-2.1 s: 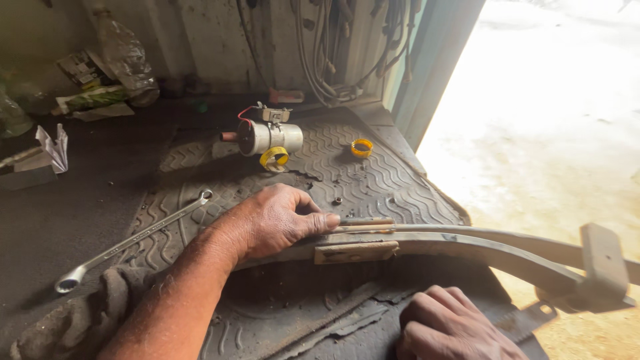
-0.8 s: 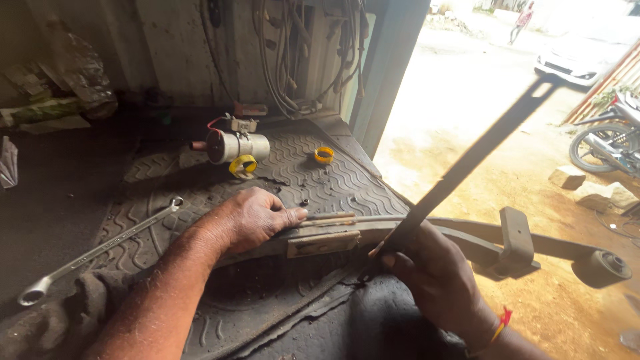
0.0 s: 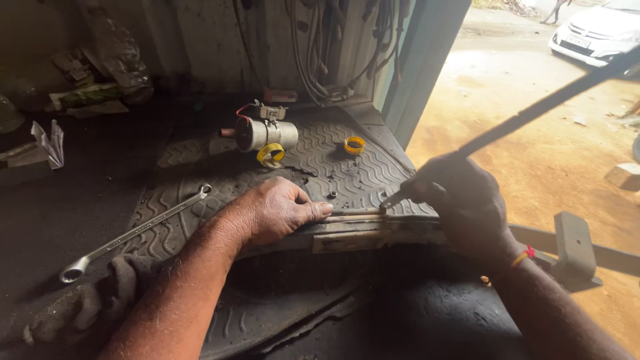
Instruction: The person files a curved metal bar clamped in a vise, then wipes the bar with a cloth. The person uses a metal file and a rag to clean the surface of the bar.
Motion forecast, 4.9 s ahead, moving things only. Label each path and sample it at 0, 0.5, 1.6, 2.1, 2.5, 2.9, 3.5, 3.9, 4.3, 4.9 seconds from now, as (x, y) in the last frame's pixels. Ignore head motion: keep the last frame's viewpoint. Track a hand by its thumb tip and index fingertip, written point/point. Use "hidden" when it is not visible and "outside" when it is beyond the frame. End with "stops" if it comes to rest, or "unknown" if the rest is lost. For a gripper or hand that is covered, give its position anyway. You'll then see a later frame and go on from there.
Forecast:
long flat metal strip with end holes (file): (515, 123) (510, 138) (508, 164) (496, 158) (482, 121) (491, 132) (487, 136) (495, 130) (464, 120) (497, 146)
left hand: (331, 209)/(313, 217) (331, 209)/(311, 220) (328, 206)/(310, 216) (327, 208)/(306, 219) (326, 205)/(303, 213) (324, 210)/(290, 221) (323, 210)/(289, 225) (322, 210)/(298, 217) (317, 217)/(300, 219) (312, 216)/(299, 216)
right hand: (422, 185)/(419, 181) (424, 191)/(419, 191) (417, 208)/(405, 204) (411, 205)/(404, 198) (407, 197)/(400, 196) (407, 200)/(398, 199) (406, 217)/(393, 207) (406, 210)/(397, 198) (415, 193)/(400, 183) (450, 169)/(449, 155)

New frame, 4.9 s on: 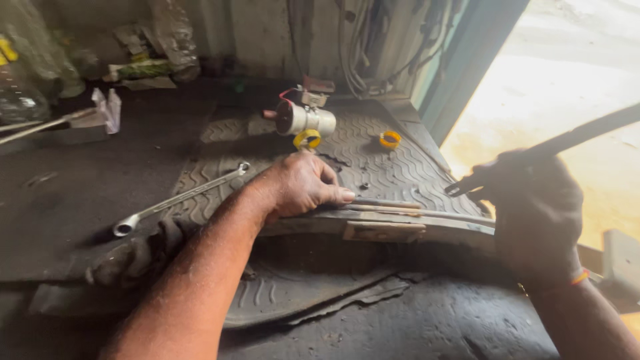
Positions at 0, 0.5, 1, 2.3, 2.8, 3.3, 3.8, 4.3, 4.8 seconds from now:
long flat metal strip with end holes (file): (555, 146) (469, 106) (433, 101) (403, 92) (365, 85) (462, 109) (574, 203) (554, 194) (595, 261)
left hand: (351, 200)/(337, 200) (345, 198)/(337, 200) (349, 199)/(332, 202) (348, 196)/(329, 201) (344, 204)/(332, 201) (345, 203)/(330, 200) (396, 211)/(392, 186) (433, 238)/(426, 233) (335, 134)/(318, 141)
right hand: (500, 166)/(501, 152) (391, 175)/(390, 169) (386, 173)/(384, 165) (378, 171)/(370, 155) (359, 163)/(364, 161) (412, 166)/(390, 167) (511, 289)/(497, 272) (480, 307)/(477, 289) (507, 291)/(510, 277)

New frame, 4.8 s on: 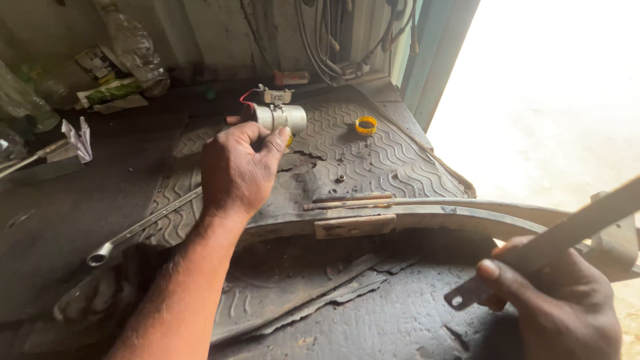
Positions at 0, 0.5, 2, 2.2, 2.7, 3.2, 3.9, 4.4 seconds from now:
long flat metal strip with end holes (file): (580, 226) (535, 161) (528, 159) (516, 147) (500, 137) (459, 116) (437, 135) (433, 135)
left hand: (288, 130)/(275, 139) (284, 138)/(272, 148) (291, 146)/(275, 149) (291, 146)/(277, 154) (290, 146)/(276, 155) (315, 245)/(321, 191) (319, 241)/(310, 202) (324, 237)/(316, 199)
right hand: (491, 268)/(494, 253) (439, 184)/(432, 182) (421, 176)/(411, 186) (383, 192)/(380, 190) (357, 211)/(355, 208) (397, 211)/(400, 223) (385, 210)/(384, 230) (386, 210)/(383, 233)

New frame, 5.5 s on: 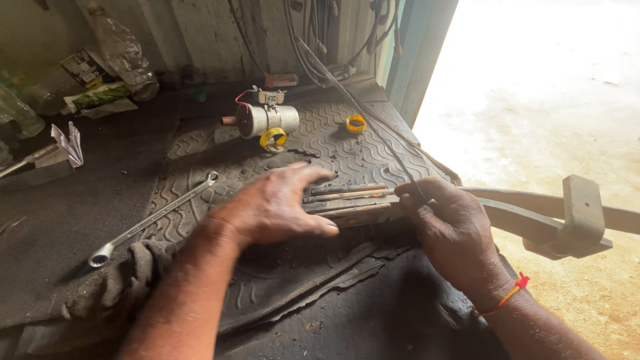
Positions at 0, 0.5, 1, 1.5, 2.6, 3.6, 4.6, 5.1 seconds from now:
long flat metal strip with end holes (file): (375, 130) (382, 129) (389, 121) (378, 122) (532, 142) (487, 188) (540, 182) (534, 195)
left hand: (333, 236)/(332, 169) (355, 231)/(355, 180) (363, 184)/(351, 182) (357, 182)/(345, 189) (338, 237)/(336, 196) (363, 171)/(364, 177) (280, 161)/(268, 159) (282, 166)/(267, 163)
right hand: (408, 195)/(401, 192) (416, 192)/(406, 190) (413, 188)/(402, 190) (411, 195)/(398, 194) (439, 159)/(430, 157) (380, 202)/(354, 171) (424, 204)/(403, 195) (422, 211)/(404, 200)

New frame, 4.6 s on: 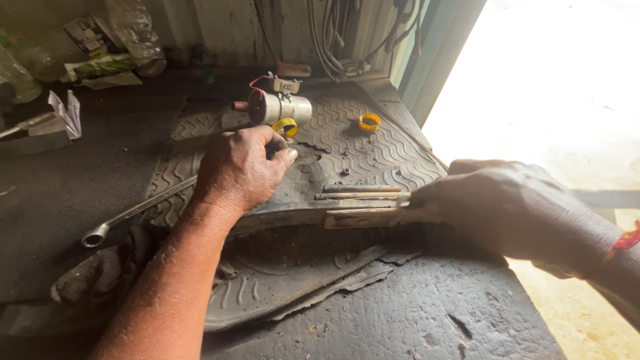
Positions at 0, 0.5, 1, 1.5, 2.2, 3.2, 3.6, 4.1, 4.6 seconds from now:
long flat metal strip with end holes (file): (560, 200) (552, 212) (544, 209) (541, 207) (535, 207) (528, 226) (520, 217) (473, 203) (413, 200)
left hand: (293, 153)/(280, 150) (294, 159)/(278, 154) (295, 156)/(281, 154) (294, 149)/(280, 149) (290, 148)/(278, 149) (290, 151)/(278, 152) (292, 150)/(277, 152) (249, 100)/(258, 106) (94, 53)/(124, 60)
right hand: (437, 211)/(415, 200) (435, 218)/(416, 205) (426, 225)/(406, 205) (419, 218)/(395, 196) (411, 219)/(390, 203) (397, 220)/(384, 206) (386, 228)/(371, 205) (343, 218)/(321, 202) (283, 224)/(274, 202)

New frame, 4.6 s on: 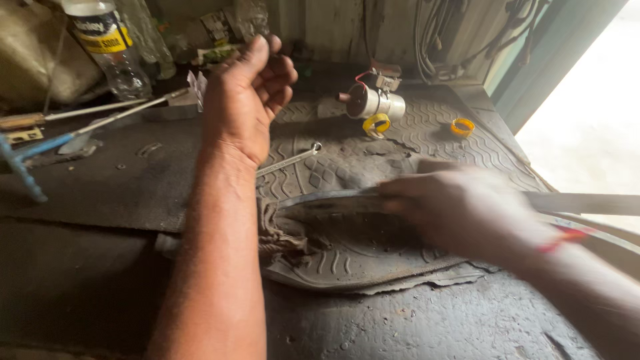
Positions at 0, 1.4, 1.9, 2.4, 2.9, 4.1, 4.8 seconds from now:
long flat metal strip with end holes (file): (530, 202) outside outside outside outside (598, 183) outside
left hand: (260, 43)/(276, 49) (357, 145)/(345, 139) (361, 151)/(346, 143) (362, 156)/(348, 147) stops
right hand: (386, 208)/(376, 187) (567, 231)/(537, 209) (552, 226)/(519, 218) (624, 243)/(609, 222) (564, 210)/(536, 190) (459, 190)/(439, 176) (495, 204)/(477, 186)

